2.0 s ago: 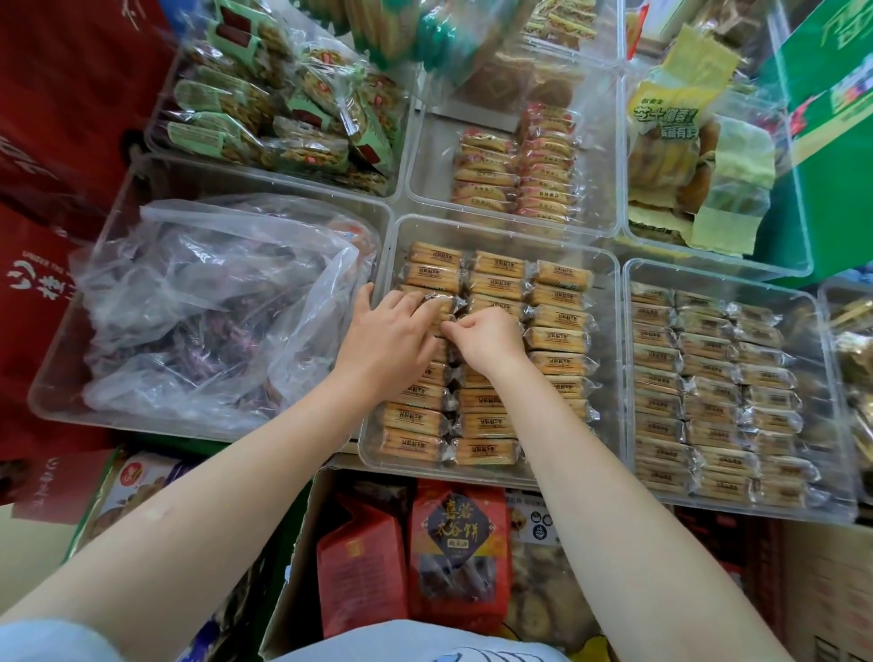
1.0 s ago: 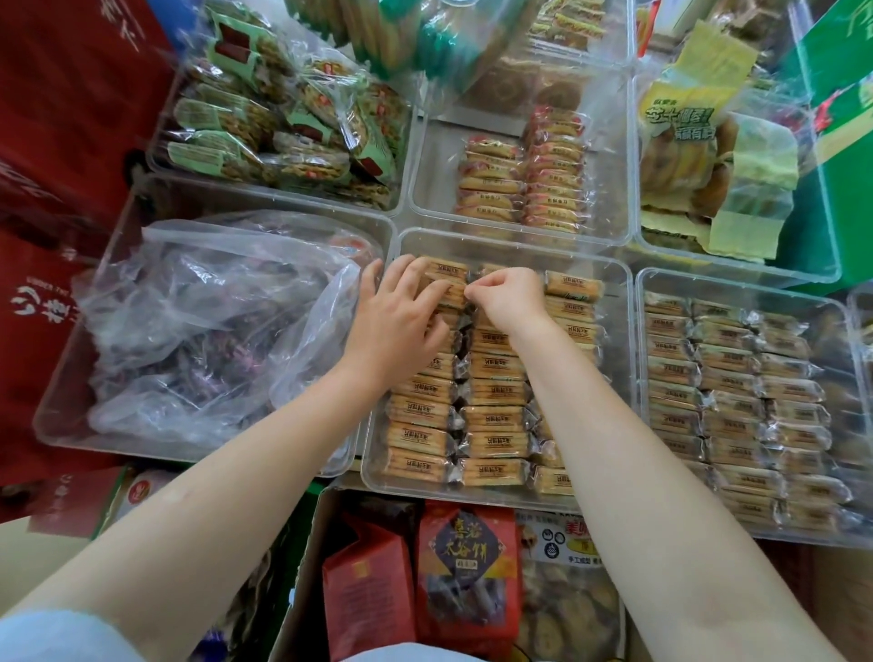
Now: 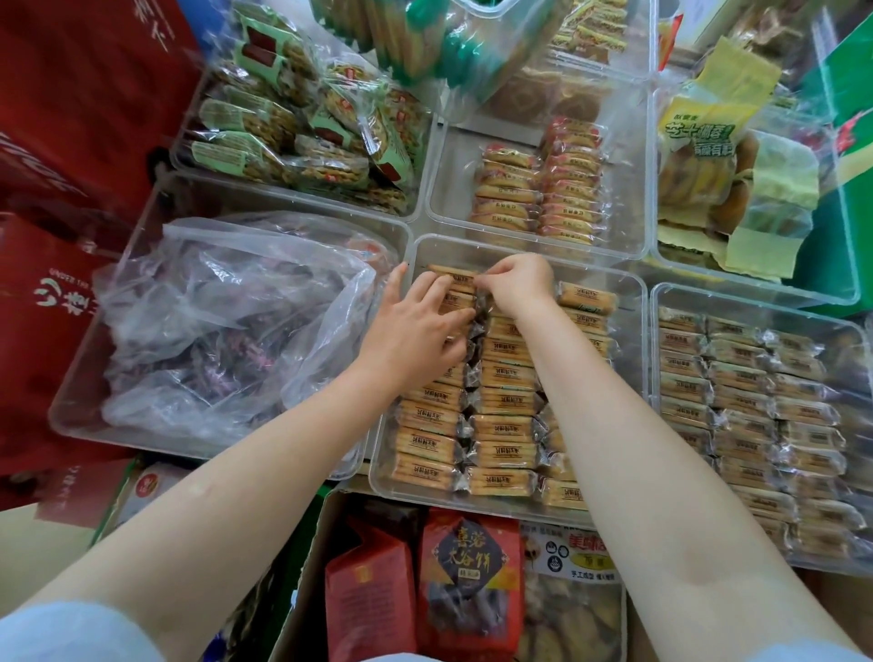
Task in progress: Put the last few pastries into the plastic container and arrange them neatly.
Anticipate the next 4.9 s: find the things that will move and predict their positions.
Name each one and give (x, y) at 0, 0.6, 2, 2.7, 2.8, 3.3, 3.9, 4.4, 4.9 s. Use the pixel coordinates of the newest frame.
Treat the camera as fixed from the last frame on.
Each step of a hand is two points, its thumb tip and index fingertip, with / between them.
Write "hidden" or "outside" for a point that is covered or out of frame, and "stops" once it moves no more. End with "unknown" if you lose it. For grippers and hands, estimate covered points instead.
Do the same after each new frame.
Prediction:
left hand: (469, 333)/(473, 304) (474, 334)/(475, 295) (530, 352)/(526, 298) (529, 352)/(528, 298) (529, 352)/(527, 298) (517, 391)/(510, 334) (513, 400)/(500, 343) (510, 408)/(505, 354) (496, 403)/(483, 342)
right hand: (475, 275)/(480, 278) (487, 268)/(487, 270) (553, 280)/(555, 275) (550, 297)/(561, 307) (546, 305)/(556, 315) (546, 327)/(552, 330) (540, 337)/(552, 340) (548, 346)/(544, 353) (547, 346)/(540, 354)

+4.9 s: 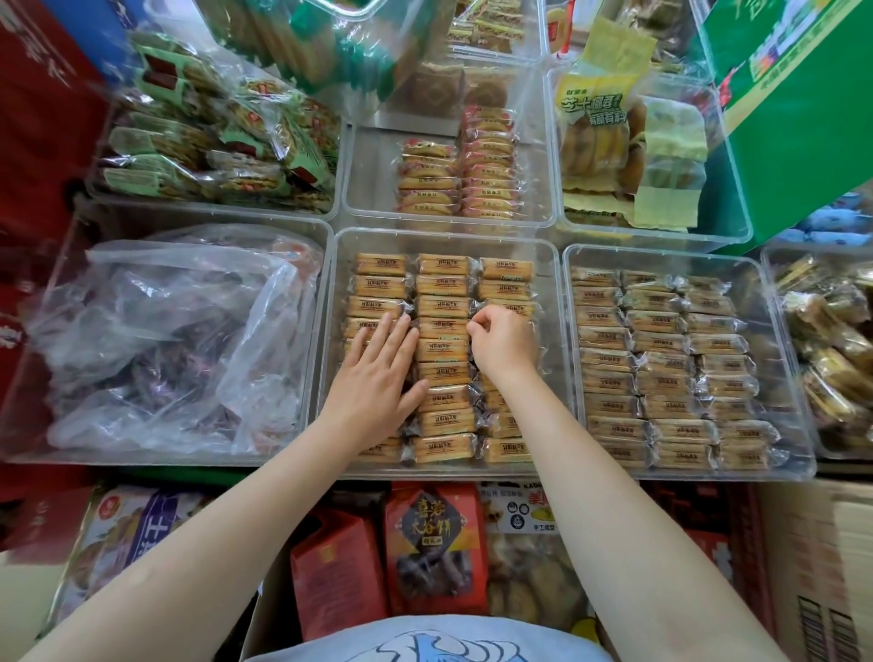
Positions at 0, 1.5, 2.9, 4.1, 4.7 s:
left hand: (428, 375)/(413, 321) (443, 377)/(441, 324) (438, 423)/(426, 368) (439, 403)/(428, 349) (438, 422)/(430, 368)
right hand: (475, 318)/(471, 326) (480, 342)/(481, 354) (475, 376)/(473, 382) (474, 343)/(473, 305) (465, 379)/(480, 382)

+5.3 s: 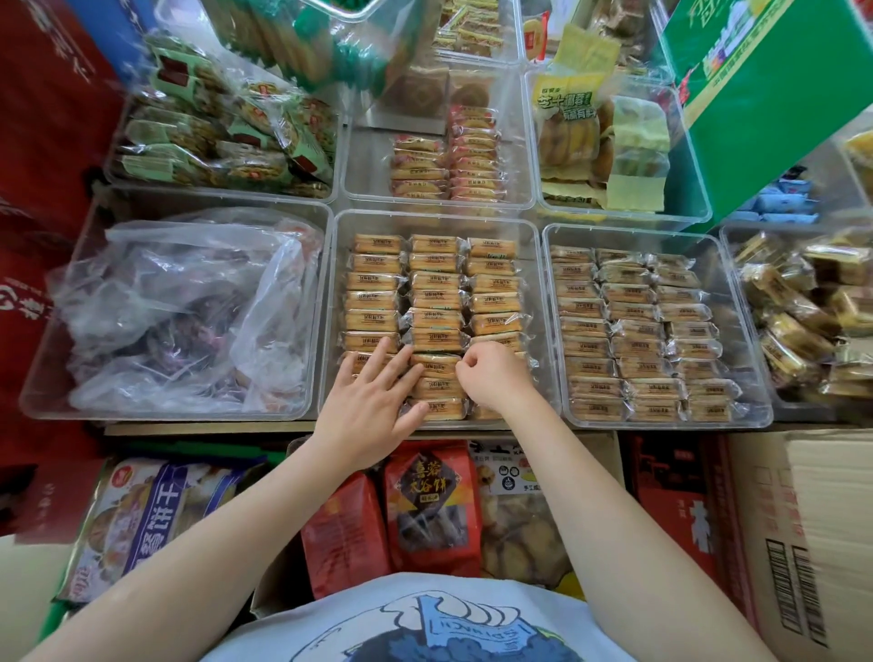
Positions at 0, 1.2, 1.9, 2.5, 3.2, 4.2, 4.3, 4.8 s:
left hand: (428, 398)/(420, 356) (424, 403)/(420, 388) (427, 400)/(424, 373) (425, 399)/(420, 370) (463, 407)/(459, 368) (506, 422)/(483, 402) (506, 422)/(485, 403) (505, 409)/(487, 377)
right hand: (465, 360)/(467, 381) (465, 374)/(469, 384) (458, 346)/(463, 350) (451, 397)/(474, 396) (482, 369)/(482, 379) (531, 394)/(530, 394) (534, 397)/(537, 392) (537, 375)/(534, 375)

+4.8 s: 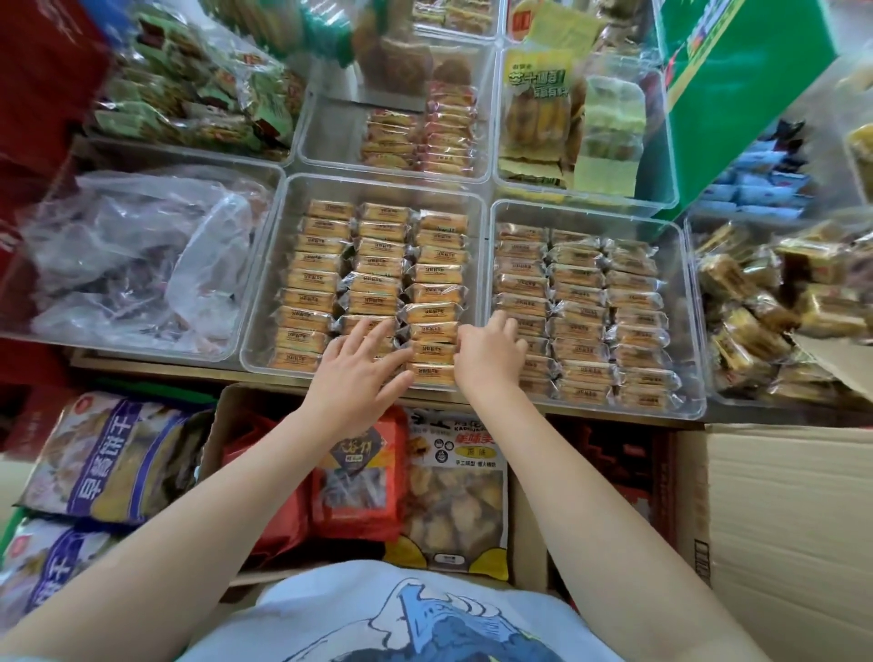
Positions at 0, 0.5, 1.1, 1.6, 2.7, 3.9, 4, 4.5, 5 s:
left hand: (412, 369)/(413, 343) (414, 363)/(413, 336) (424, 369)/(417, 333) (436, 369)/(432, 335) (435, 342)/(426, 306) (439, 319)/(436, 290) (439, 319)/(437, 289) (451, 292)/(438, 253) (452, 288)/(442, 248)
right hand: (462, 345)/(463, 345) (471, 345)/(470, 344) (457, 320)/(465, 323) (462, 324)/(467, 319) (469, 302)/(474, 300) (472, 292)/(464, 288) (470, 289)/(465, 291) (465, 260)/(474, 264) (471, 252)/(472, 241)

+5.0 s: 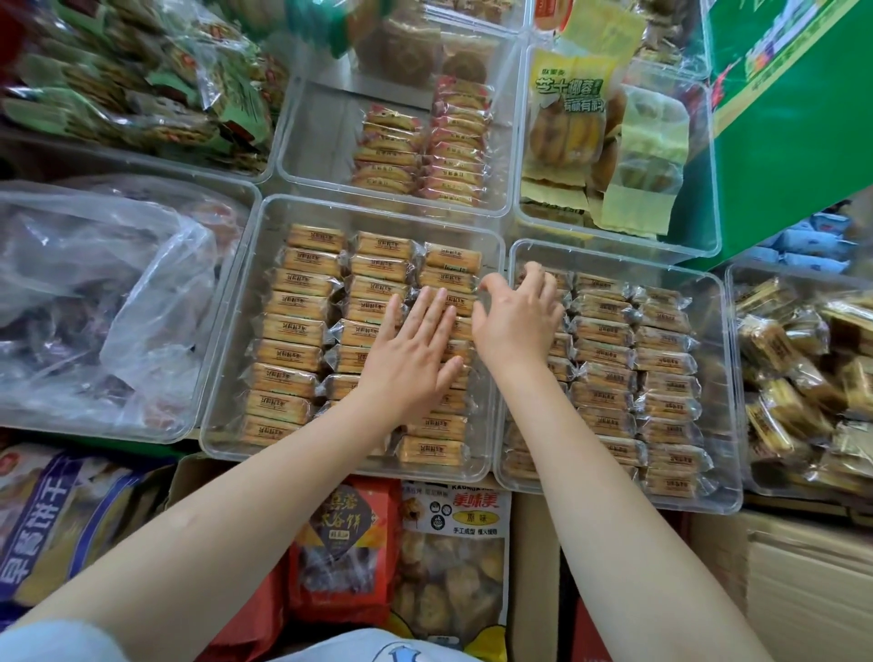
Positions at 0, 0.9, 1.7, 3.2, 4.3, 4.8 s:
left hand: (462, 349)/(451, 296) (467, 324)/(451, 272) (470, 318)/(460, 268) (470, 311)/(457, 261) (349, 363)/(346, 304) (338, 431)/(322, 341)
right hand: (485, 301)/(486, 286) (487, 285)/(483, 276) (497, 284)/(494, 283) (499, 261)/(491, 260) (404, 352)/(405, 356) (384, 432)/(394, 436)

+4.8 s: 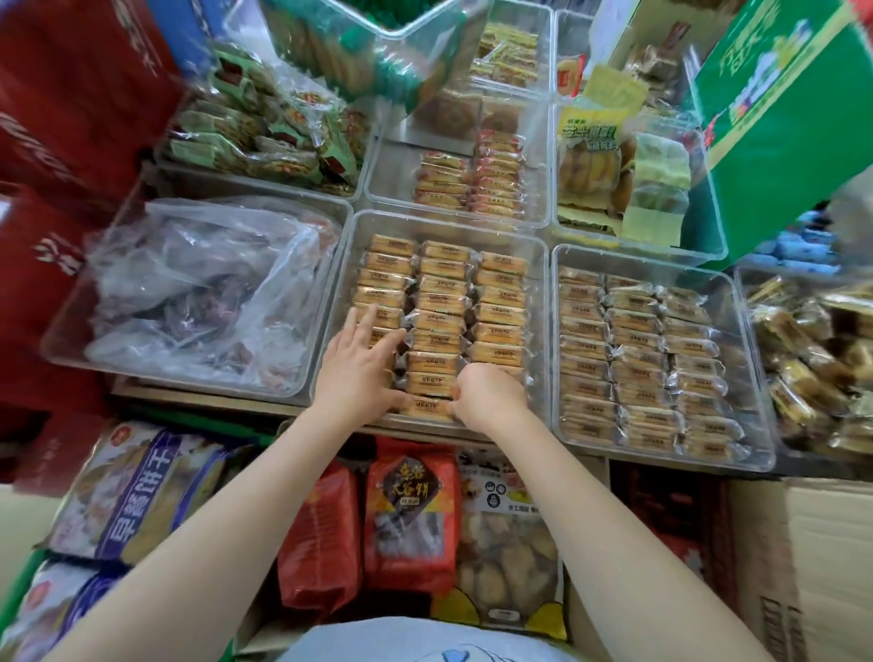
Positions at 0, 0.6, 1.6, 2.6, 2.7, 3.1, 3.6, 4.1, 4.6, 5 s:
left hand: (417, 397)/(402, 323) (577, 456)/(586, 417) (617, 443)/(565, 432) (627, 462)/(593, 424) (622, 461)/(590, 429) (634, 435)/(600, 389) (624, 431)/(594, 390) (615, 428)/(581, 393) (614, 431)/(581, 396) (624, 431)/(595, 396)
right hand: (455, 399)/(464, 402) (639, 428)/(636, 445) (606, 400)/(621, 428) (603, 404)/(610, 417) (604, 403)/(611, 413) (620, 379)/(619, 375) (609, 383)/(608, 388) (616, 381)/(611, 386) (633, 385)/(631, 392) (610, 397)/(611, 404)

